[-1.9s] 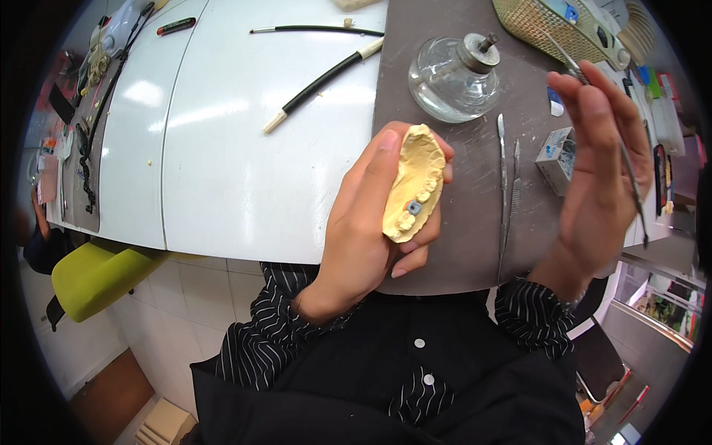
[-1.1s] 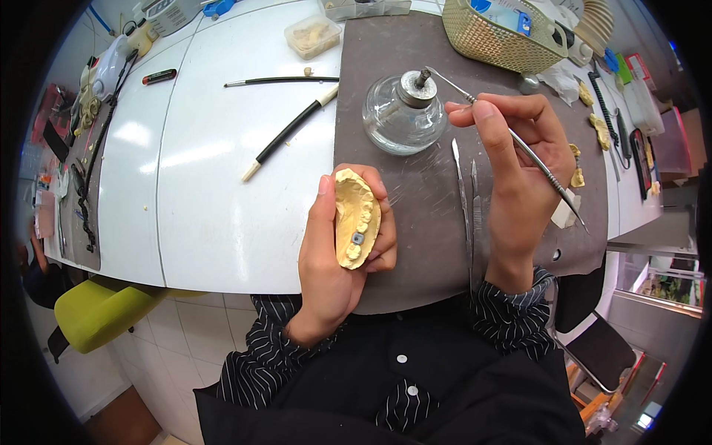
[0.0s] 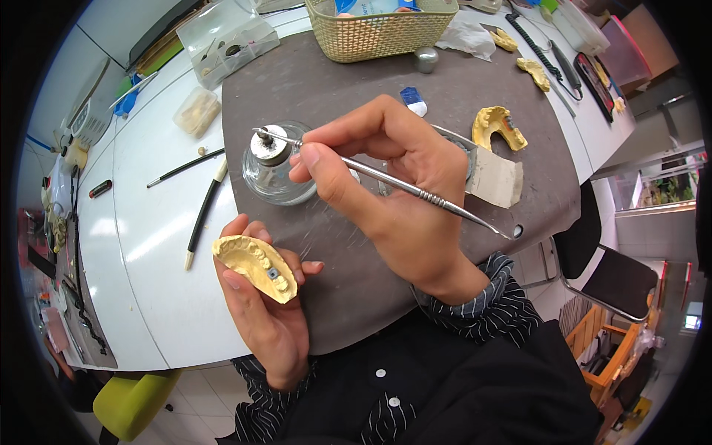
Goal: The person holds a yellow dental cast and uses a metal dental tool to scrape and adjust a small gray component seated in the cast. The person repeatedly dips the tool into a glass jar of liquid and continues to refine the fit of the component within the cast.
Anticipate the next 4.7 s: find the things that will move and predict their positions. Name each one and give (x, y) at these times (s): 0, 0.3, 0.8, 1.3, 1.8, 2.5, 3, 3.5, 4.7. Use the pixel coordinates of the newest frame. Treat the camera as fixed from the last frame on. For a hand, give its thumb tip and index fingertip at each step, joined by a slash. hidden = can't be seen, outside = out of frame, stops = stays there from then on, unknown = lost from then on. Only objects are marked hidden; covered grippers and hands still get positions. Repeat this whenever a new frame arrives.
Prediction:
yellow dental cast with gray tooth: (256, 267) (258, 265) (260, 267) (265, 270) (266, 268) (264, 268) (269, 268) hidden (271, 265)
double-ended metal wax tool: (384, 178) (386, 175) (389, 175) (554, 155) (550, 164) (548, 161) (547, 154) (544, 153) (543, 145)
right hand: (315, 157)/(327, 145) (316, 155)/(328, 143) (327, 155)/(329, 138) (529, 151)/(517, 145) (509, 161)/(505, 168) (516, 158)/(512, 165) (511, 153)/(509, 163) (518, 151)/(514, 162) (512, 147)/(508, 159)

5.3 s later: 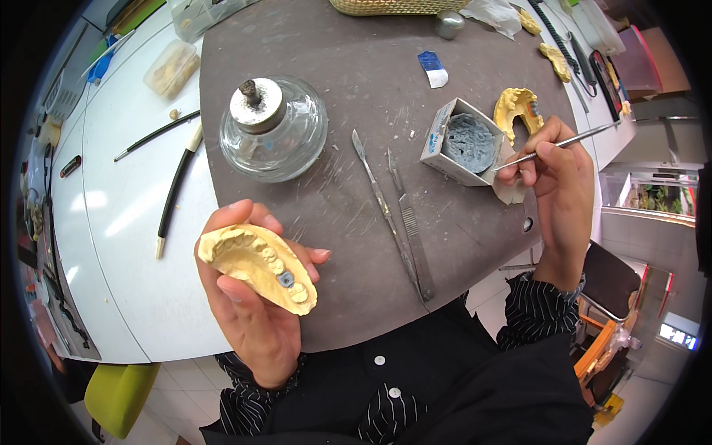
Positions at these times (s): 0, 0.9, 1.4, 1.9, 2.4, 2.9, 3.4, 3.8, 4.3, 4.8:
yellow dental cast with gray tooth: (258, 267) (300, 285) (305, 283) (299, 286) (300, 286) (299, 288) (299, 288) (299, 288) (300, 289) (288, 288)
double-ended metal wax tool: (558, 146) (389, 355) (379, 365) (368, 368) (371, 367) (367, 370) (374, 371) (372, 369) (374, 369) (477, 82)
left hand: (215, 283)/(240, 196) (241, 253)/(321, 242) stops
right hand: (548, 141)/(537, 151) (371, 343)/(362, 329) (361, 346)/(344, 348) (352, 351)/(339, 347) (356, 351)/(343, 347) (351, 354)/(340, 349) (360, 355)/(347, 352) (356, 353)/(342, 349) (353, 353)/(343, 348) (404, 70)/(413, 45)

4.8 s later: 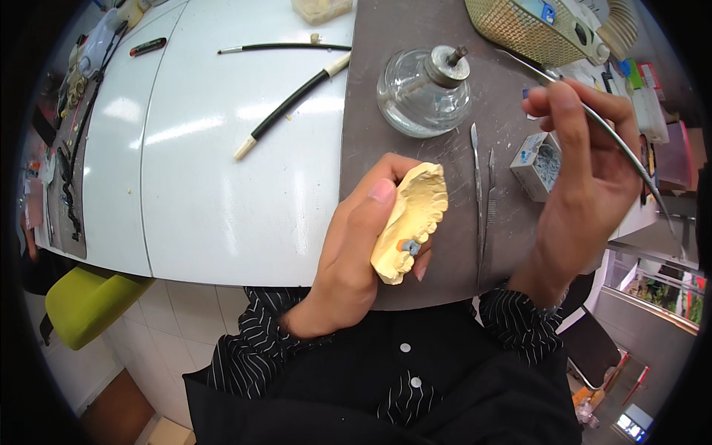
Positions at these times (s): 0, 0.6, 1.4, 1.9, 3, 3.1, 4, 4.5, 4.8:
yellow dental cast with gray tooth: (409, 222) (404, 218) (404, 217) (405, 217) (393, 226) (393, 226) (387, 224) (401, 223) (406, 222)
double-ended metal wax tool: (601, 122) (579, 123) (547, 151) (547, 150) (623, 211) (623, 210) (630, 197) (625, 214) (610, 171)
left hand: (383, 168)/(430, 193) (373, 169)/(423, 188) (371, 168)/(420, 185) (371, 168)/(420, 185) (356, 174)/(409, 192) (355, 174)/(409, 192) (346, 171)/(403, 189) (367, 168)/(416, 187) (379, 177)/(422, 187)
right hand: (574, 100)/(573, 89) (535, 85)/(543, 86) (525, 128)/(535, 109) (532, 122)/(537, 107) (605, 200)/(599, 193) (605, 198)/(598, 192) (591, 185)/(582, 187) (615, 203)/(603, 192) (593, 156)/(587, 138)

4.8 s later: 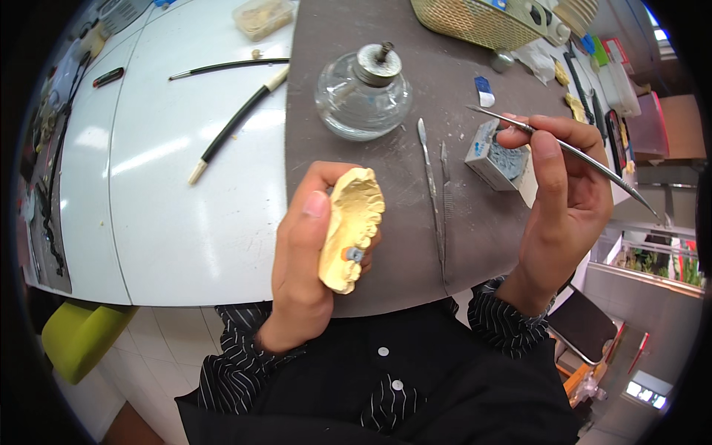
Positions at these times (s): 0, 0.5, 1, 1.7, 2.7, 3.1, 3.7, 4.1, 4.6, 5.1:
double-ended metal wax tool: (571, 149) (549, 101) (542, 99) (590, 188) (574, 110) (555, 93) (588, 192) (589, 197) (539, 147) (506, 126)
left hand: (315, 188)/(367, 191) (324, 191)/(381, 195) (324, 192)/(379, 196) (301, 192)/(361, 195) (321, 195)/(372, 193) (324, 196)/(377, 194) (319, 194)/(369, 197) stops
right hand: (548, 136)/(541, 118) (488, 78)/(485, 53) (496, 75)/(493, 52) (554, 171)/(554, 178) (523, 89)/(524, 66) (484, 65)/(484, 44) (554, 179)/(553, 173) (551, 181)/(553, 178) (511, 120)/(523, 105) (462, 95)/(470, 81)

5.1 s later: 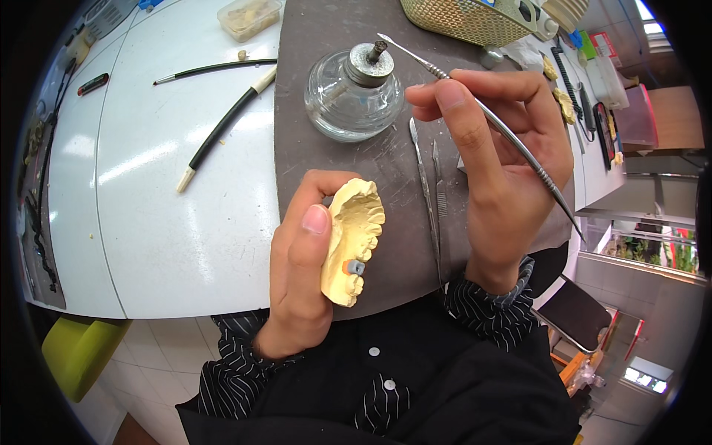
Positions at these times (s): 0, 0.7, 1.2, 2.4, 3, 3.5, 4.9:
yellow dental cast with gray tooth: (353, 241) (349, 248) (347, 247) (368, 243) (366, 243) stops
double-ended metal wax tool: (501, 127) (574, 206) (573, 208) (469, 310) stops
left hand: (310, 198)/(360, 200) (307, 205)/(358, 207) (298, 207)/(353, 211) (319, 187)/(383, 196) unknown
right hand: (456, 95)/(464, 81) (546, 185)/(548, 189) (542, 184)/(546, 189) (449, 295)/(453, 293) (441, 297)/(437, 298) stops

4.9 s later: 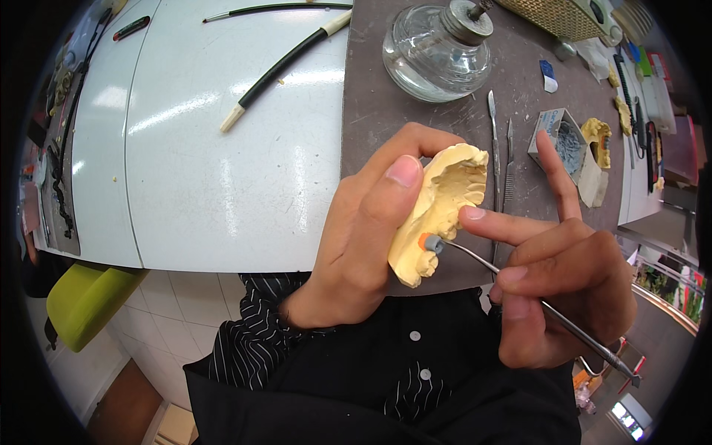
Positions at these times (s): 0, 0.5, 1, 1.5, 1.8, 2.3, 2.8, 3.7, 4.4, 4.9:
yellow dental cast with gray tooth: (437, 214) (437, 213) (436, 213) (435, 213) (436, 214) (399, 196) (412, 192) (415, 194) (425, 207) (425, 209)
double-ended metal wax tool: (542, 303) (543, 301) (542, 299) (542, 300) (543, 298) (623, 132) (598, 106) (601, 114) (526, 308) (526, 308)
left hand: (400, 143)/(453, 165) (400, 146)/(453, 163) (400, 143)/(454, 163) (397, 143)/(452, 163) (400, 145)/(453, 165) (346, 149)/(422, 148) (362, 140)/(428, 141) (369, 147)/(433, 147) (368, 143)/(442, 147) (366, 143)/(444, 146)
right hand: (519, 286)/(520, 285) (520, 286)/(522, 281) (519, 285)/(526, 277) (513, 280)/(522, 275) (518, 283)/(531, 273) (610, 103)/(598, 75) (570, 68)/(564, 55) (573, 78)/(579, 71) (506, 296)/(511, 297) (511, 290)/(503, 295)

